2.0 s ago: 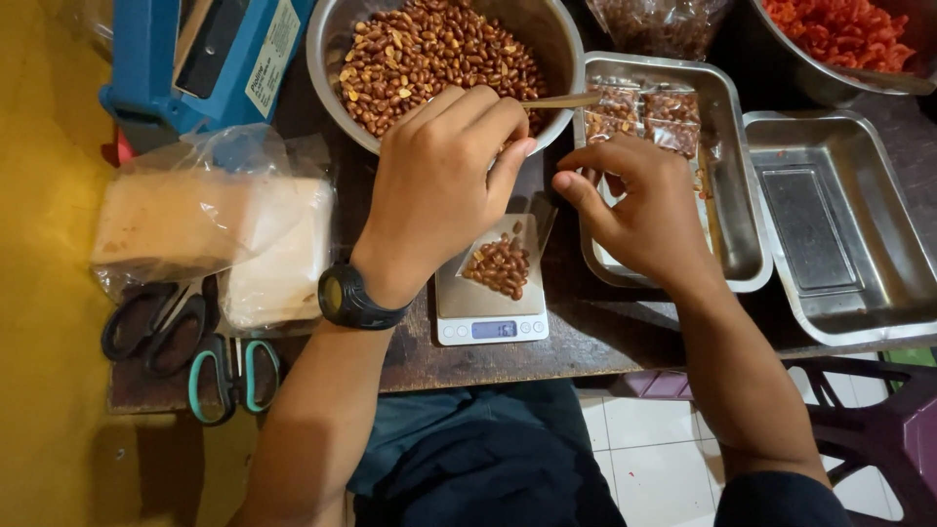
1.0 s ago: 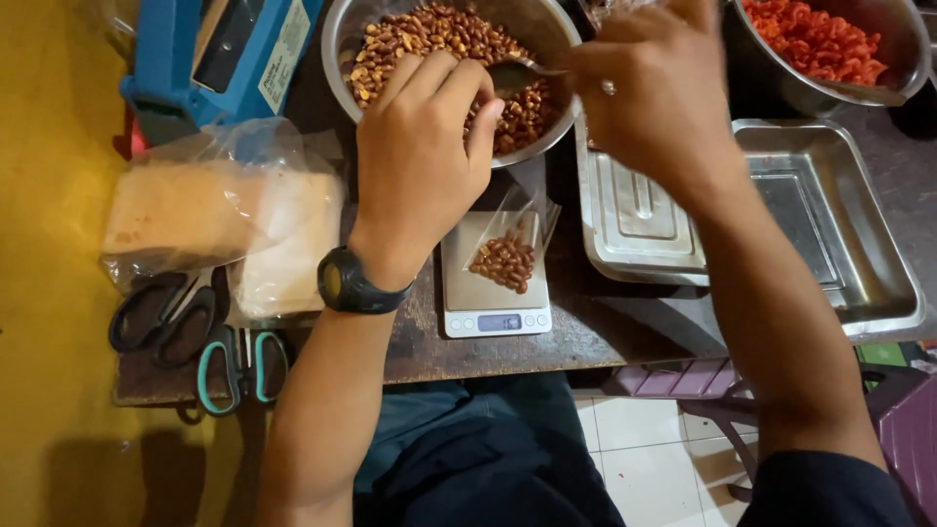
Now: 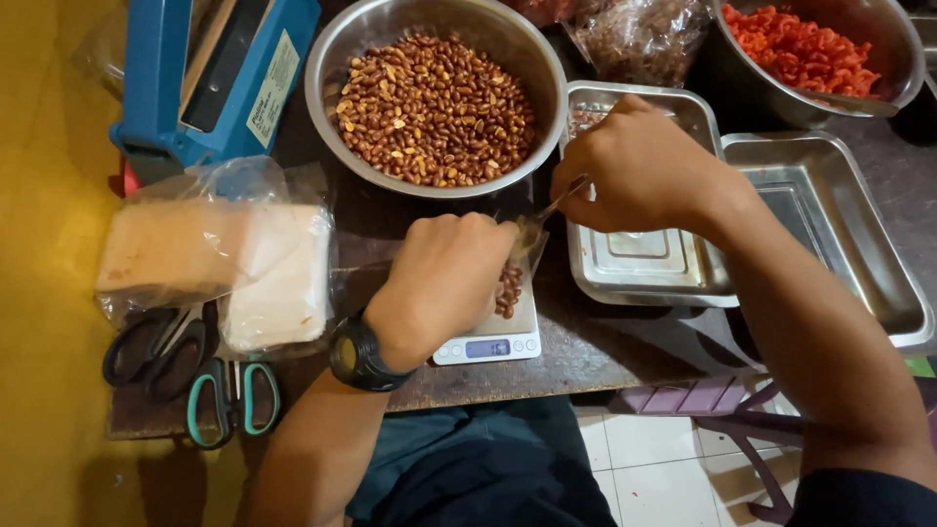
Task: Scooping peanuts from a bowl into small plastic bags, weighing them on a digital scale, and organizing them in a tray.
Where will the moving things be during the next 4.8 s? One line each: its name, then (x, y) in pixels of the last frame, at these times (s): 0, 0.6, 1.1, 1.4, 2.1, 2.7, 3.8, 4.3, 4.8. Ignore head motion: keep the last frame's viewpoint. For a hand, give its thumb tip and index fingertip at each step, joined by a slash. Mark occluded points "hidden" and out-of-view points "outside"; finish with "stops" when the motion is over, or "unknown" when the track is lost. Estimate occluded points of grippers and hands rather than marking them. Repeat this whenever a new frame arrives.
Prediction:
metal spoon: (550, 209) (565, 193) (585, 123) (556, 120) (535, 117) (528, 103) (497, 122) (499, 114) (504, 116)
left hand: (466, 259)/(488, 265) (498, 266)/(484, 249) (497, 170)/(470, 166) (493, 164)/(465, 161) (465, 163)/(451, 151) (455, 162)/(444, 144) (441, 159)/(426, 149) stops
right hand: (569, 199)/(554, 208) (590, 180)/(576, 184) (629, 113)/(622, 106) (595, 102)/(588, 103) (566, 109)/(556, 100) (556, 93)/(550, 92) (516, 107)/(511, 112) (526, 107)/(517, 106) (531, 106)/(523, 110)

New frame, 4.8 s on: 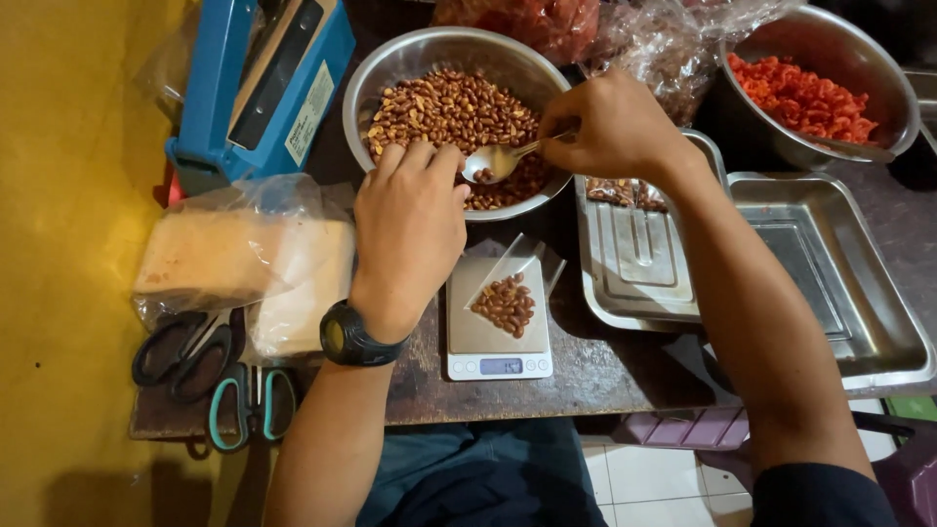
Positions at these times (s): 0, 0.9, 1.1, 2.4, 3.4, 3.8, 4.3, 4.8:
metal spoon: (526, 149) (605, 211) (594, 222) (535, 162) stops
small clear bag filled with peanuts: (509, 294) (509, 294) (509, 294) (509, 294) (522, 272) (565, 237) (574, 218) (586, 252)
left hand: (464, 189)/(453, 174) (527, 238)/(524, 195) (525, 240)/(529, 197) (497, 189)/(492, 169) (539, 183)/(530, 187) (558, 221)/(554, 223) (558, 187)/(554, 189) (582, 222)/(589, 219)
right hand: (549, 140)/(540, 143) (636, 202)/(625, 199) (620, 210)/(613, 215) (557, 185)/(578, 206) (540, 265)/(546, 266) (586, 226)/(598, 220) (599, 197)/(599, 188) (597, 229)/(597, 218)

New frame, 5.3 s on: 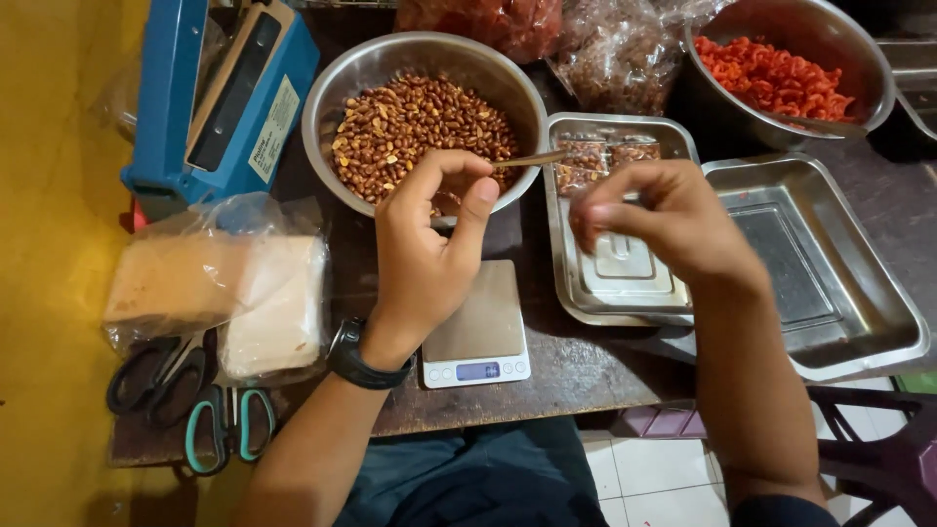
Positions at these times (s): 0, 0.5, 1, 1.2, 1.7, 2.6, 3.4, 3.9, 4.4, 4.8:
small clear bag filled with peanuts: (586, 227) (593, 217) (526, 257) (547, 234) (533, 197) (526, 193) (542, 212) (543, 198) (539, 210) (544, 210)
left hand: (490, 175)/(491, 172) (486, 179)/(499, 185) (552, 263)/(543, 250) (538, 221)/(534, 221) (533, 208)/(518, 208) (525, 206)/(498, 144) (540, 217)/(520, 198) (545, 235)/(524, 164) (553, 224)/(543, 209) (559, 223)/(547, 212)
right hand: (582, 214)/(582, 217) (596, 209)/(595, 206) (548, 263)/(549, 258) (558, 219)/(550, 187) (542, 203)/(537, 203) (547, 199)/(554, 170) (577, 190)/(564, 181) (561, 215)/(558, 178) (550, 223)/(548, 200) (548, 221)/(550, 197)

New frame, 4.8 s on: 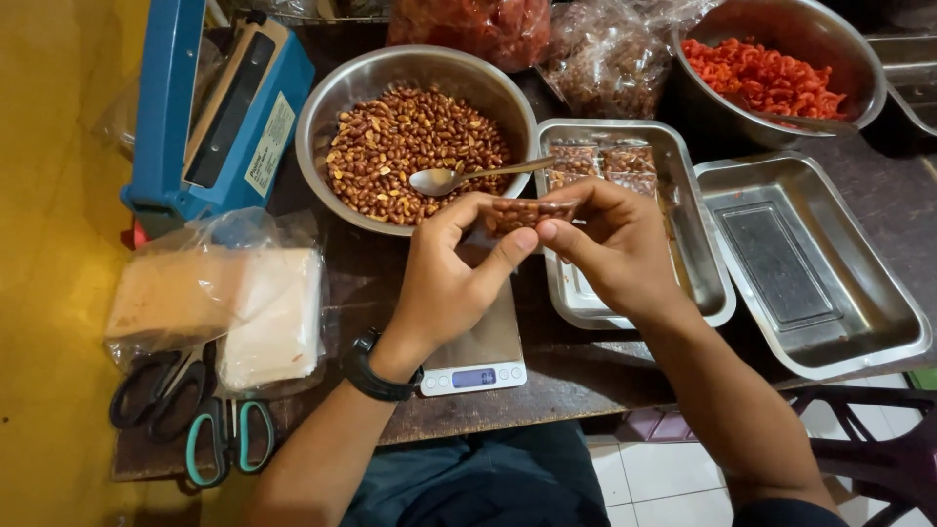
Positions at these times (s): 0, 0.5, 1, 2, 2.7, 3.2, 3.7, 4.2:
small clear bag filled with peanuts: (529, 215) (525, 213) (526, 217) (511, 240) (457, 303) stops
left hand: (543, 228)/(533, 218) (532, 219)/(519, 227) (501, 205)/(511, 229) (503, 216)/(485, 236) (465, 191)/(442, 200) (455, 194)/(434, 202) (457, 199)/(440, 209) (462, 207)/(447, 218)
right hand: (536, 226)/(538, 202) (532, 232)/(548, 227) (530, 225)/(536, 221) (529, 235)/(526, 208) (476, 300)/(481, 281) (501, 241)/(502, 236) stops

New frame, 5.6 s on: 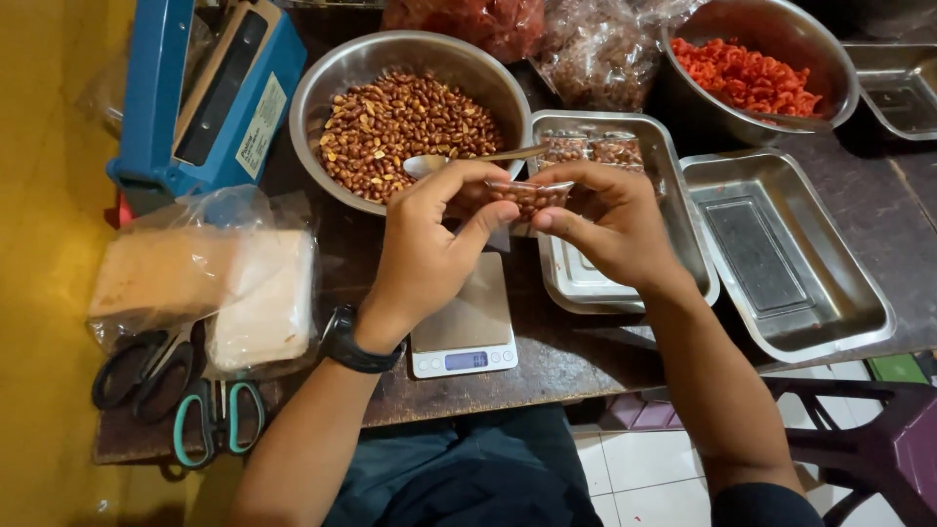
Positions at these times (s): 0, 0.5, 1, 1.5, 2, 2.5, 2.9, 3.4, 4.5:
small clear bag filled with peanuts: (527, 199) (522, 191) (585, 195) (588, 183) (563, 194) (565, 200) stops
left hand: (520, 200)/(512, 177) (523, 201)/(508, 164) (559, 220)/(539, 160) (563, 282)/(564, 257) (557, 290)/(558, 266) (555, 296)/(557, 267) (554, 296)/(557, 269) (550, 287)/(554, 262) (440, 265)/(452, 250)
right hand: (529, 219)/(528, 180) (535, 213)/(531, 178) (588, 214)/(586, 178) (599, 193)/(598, 169) (581, 201)/(588, 175) (580, 214)/(582, 180) (576, 212)/(575, 181) (597, 224)/(593, 199) (574, 225)/(573, 194)

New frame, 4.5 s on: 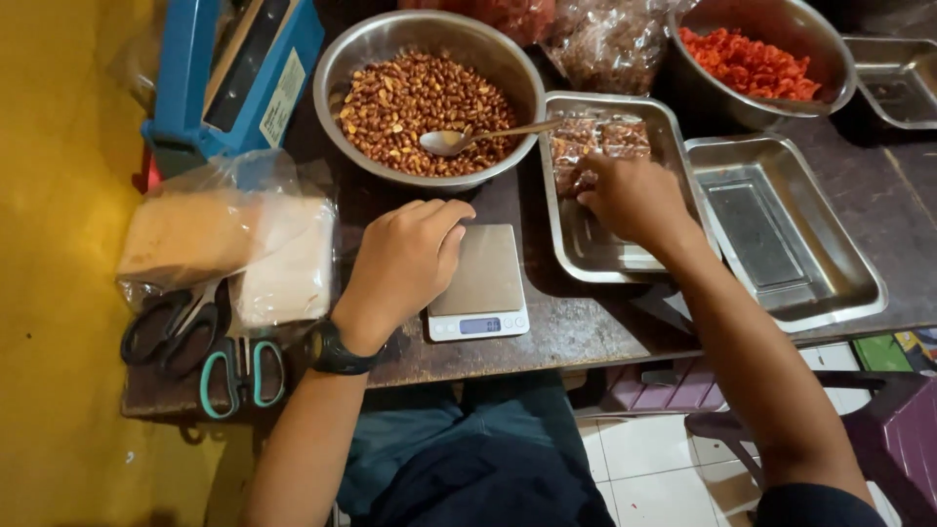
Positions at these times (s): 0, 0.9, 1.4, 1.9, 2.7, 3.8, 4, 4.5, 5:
metal spoon: (488, 135) (488, 135) (488, 135) (488, 135) (482, 138) (525, 87) (520, 89) (524, 84) (516, 86)
small empty clear plastic bag: hidden hidden (231, 224) (352, 142) (430, 98) (426, 95) (433, 98) stops
left hand: (460, 230)/(471, 216) (295, 271)/(304, 254) (148, 296)/(143, 248) (250, 219)/(227, 171) (431, 89)/(435, 83) (395, 111)/(404, 104) (411, 110)/(412, 103) (401, 109)/(404, 109) (406, 115)/(412, 110)
right hand: (584, 202)/(583, 172) (375, 224)/(360, 208) (256, 217)/(269, 229) (376, 147)/(360, 134) (500, 138)/(497, 128) (560, 65)/(539, 71) (549, 67)/(530, 73) (561, 60)/(542, 66) (552, 60)/(535, 65)

